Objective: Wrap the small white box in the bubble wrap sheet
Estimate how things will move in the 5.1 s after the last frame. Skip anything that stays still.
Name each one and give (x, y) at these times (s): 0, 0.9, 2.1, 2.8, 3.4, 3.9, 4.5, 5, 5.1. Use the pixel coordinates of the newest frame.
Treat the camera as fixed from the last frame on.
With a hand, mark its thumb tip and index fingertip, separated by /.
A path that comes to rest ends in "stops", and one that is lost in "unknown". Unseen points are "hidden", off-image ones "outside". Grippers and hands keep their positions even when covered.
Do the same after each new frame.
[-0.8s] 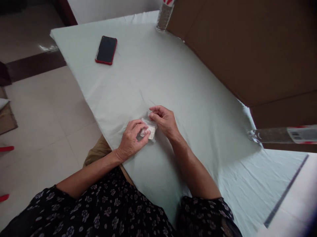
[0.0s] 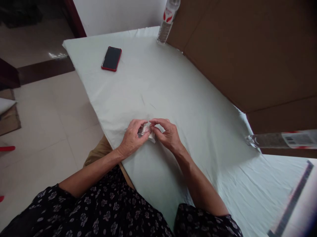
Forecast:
left hand: (148, 131)/(149, 123) (149, 131)/(150, 124) (142, 132)/(145, 111) (141, 133)/(147, 112) (136, 136)/(139, 111) (140, 132)/(138, 109) (144, 133)/(146, 112) (145, 128)/(146, 112) (147, 129)/(146, 112)
right hand: (152, 128)/(147, 122) (153, 129)/(148, 130) (147, 134)/(152, 115) (144, 134)/(149, 116) (146, 139)/(154, 115) (152, 131)/(152, 126) (149, 125)/(146, 127) (151, 120)/(150, 123) (151, 120)/(151, 122)

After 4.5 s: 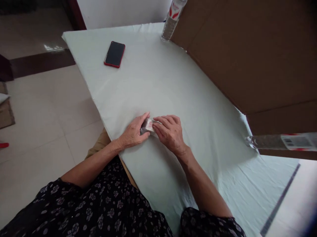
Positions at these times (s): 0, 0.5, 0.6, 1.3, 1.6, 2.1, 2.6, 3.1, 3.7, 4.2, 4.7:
small white box with red logo: (150, 126) (151, 126) (152, 127) (154, 142) (153, 141) (153, 141) (153, 141) (153, 141) (153, 141) (156, 129) (198, 137)
bubble wrap sheet: (150, 126) (152, 126) (152, 123) (156, 130) (154, 132) (157, 126) (156, 127) (158, 118) (160, 126) (161, 127) (153, 128)
left hand: (148, 132)/(151, 112) (150, 128)/(151, 112) (152, 129)/(151, 111) (154, 132)/(155, 124) (154, 125)/(155, 117) (145, 115)/(150, 112) (147, 120)/(146, 118) (138, 104)/(137, 100) (136, 120)/(138, 113) (147, 135)/(151, 135) (145, 136)/(146, 120)
right hand: (154, 125)/(150, 127) (156, 120)/(155, 122) (156, 120)/(156, 122) (168, 95)/(166, 100) (185, 107)/(180, 107) (175, 117)/(168, 121) (174, 117)/(167, 122) (186, 119)/(188, 113) (159, 160)/(152, 159) (154, 134)/(154, 121) (198, 141)/(211, 132)

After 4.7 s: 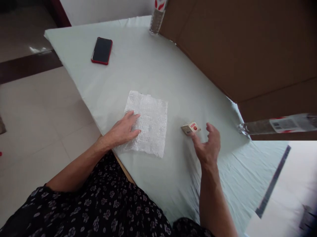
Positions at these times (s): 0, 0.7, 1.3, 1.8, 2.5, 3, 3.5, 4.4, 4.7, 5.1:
small white box with red logo: (191, 128) (191, 128) (191, 128) (152, 122) (146, 124) (147, 123) (147, 123) (149, 121) (150, 121) (148, 126)
bubble wrap sheet: (146, 123) (148, 119) (147, 117) (147, 117) (147, 117) (147, 117) (149, 112) (150, 109) (150, 109) (152, 114)
left hand: (139, 131)/(139, 116) (136, 124)/(138, 117) (139, 141)/(142, 117) (139, 141)/(141, 113) (139, 142)/(142, 113) (127, 147)/(136, 133) (138, 134)/(140, 130) (143, 122)/(145, 122) (146, 119)/(144, 120) (146, 120)/(145, 122)
right hand: (191, 132)/(203, 122) (143, 135)/(148, 118) (186, 130)/(197, 120) (152, 129)/(153, 116) (146, 130)/(145, 116) (151, 150)/(152, 136) (158, 133)/(155, 135) (157, 123)/(155, 115) (154, 123)/(156, 125) (155, 125)/(158, 128)

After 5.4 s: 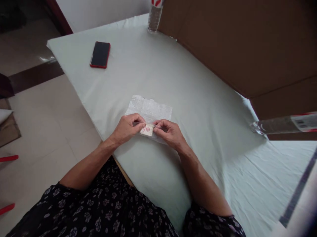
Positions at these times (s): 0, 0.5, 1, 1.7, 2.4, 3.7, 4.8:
small white box with red logo: (147, 130) (148, 130) (144, 128) (140, 129) hidden hidden hidden
bubble wrap sheet: (149, 117) (150, 117) (150, 116) (147, 116) (156, 117) (157, 119) (150, 119)
left hand: (145, 124)/(145, 126) (146, 125)/(144, 127) (135, 123)/(135, 117) (131, 125)/(123, 129) (141, 131)/(149, 132) (149, 132)/(150, 133) (147, 130)/(150, 126)
right hand: (155, 130)/(159, 132) (158, 129)/(160, 131) (147, 133)/(143, 130) (145, 132)/(142, 130) (150, 135)/(146, 131) (157, 128)/(169, 113) (163, 117)/(166, 115)

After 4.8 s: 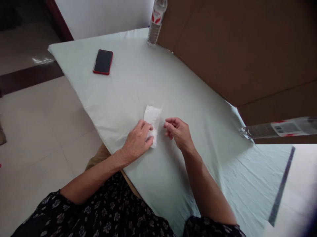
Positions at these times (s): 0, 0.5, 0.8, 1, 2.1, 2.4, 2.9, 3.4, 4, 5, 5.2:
bubble wrap sheet: (152, 124) (153, 123) (152, 124) (152, 123) (147, 140) (152, 134) (151, 135) (150, 135) (151, 138) (149, 133) (150, 132)
left hand: (149, 136)/(152, 131) (150, 135)/(158, 125) (151, 135)/(157, 133) (150, 136)/(157, 132) (135, 143)/(149, 134) (150, 134)/(147, 132) (152, 129)/(152, 128) (152, 131)/(147, 120) (152, 128)/(149, 132) (147, 129)/(142, 117) (149, 134)/(150, 128)
right hand: (164, 122)/(166, 121) (152, 116)/(158, 119) (153, 115)/(158, 116) (154, 114)/(158, 114) (149, 149)/(150, 146) (156, 136)/(156, 133) (156, 130)/(154, 126) (147, 146)/(153, 128) (147, 145)/(148, 133) (149, 132)/(154, 120) (150, 129)/(154, 118)

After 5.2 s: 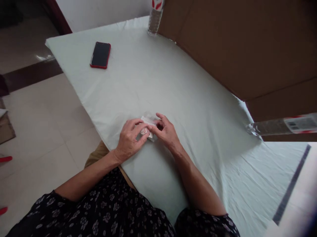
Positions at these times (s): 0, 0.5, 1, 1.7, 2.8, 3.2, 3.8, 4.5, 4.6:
small white box with red logo: (147, 133) (149, 129) (147, 129) (147, 129) (147, 130) (144, 128) (144, 128) (148, 126) (150, 127)
left hand: (146, 130)/(147, 124) (146, 130)/(148, 127) (146, 129)/(147, 126) (141, 134)/(139, 123) (139, 136)/(141, 112) (143, 132)/(143, 113) (143, 132)/(144, 114) (144, 131)/(142, 109) (144, 131)/(144, 110)
right hand: (148, 125)/(153, 113) (151, 112)/(152, 103) (151, 120)/(148, 115) (169, 136)/(168, 131) (154, 135)/(154, 125) (149, 128)/(147, 131) (153, 128)/(150, 134) (154, 119)/(155, 124) (154, 118)/(155, 123)

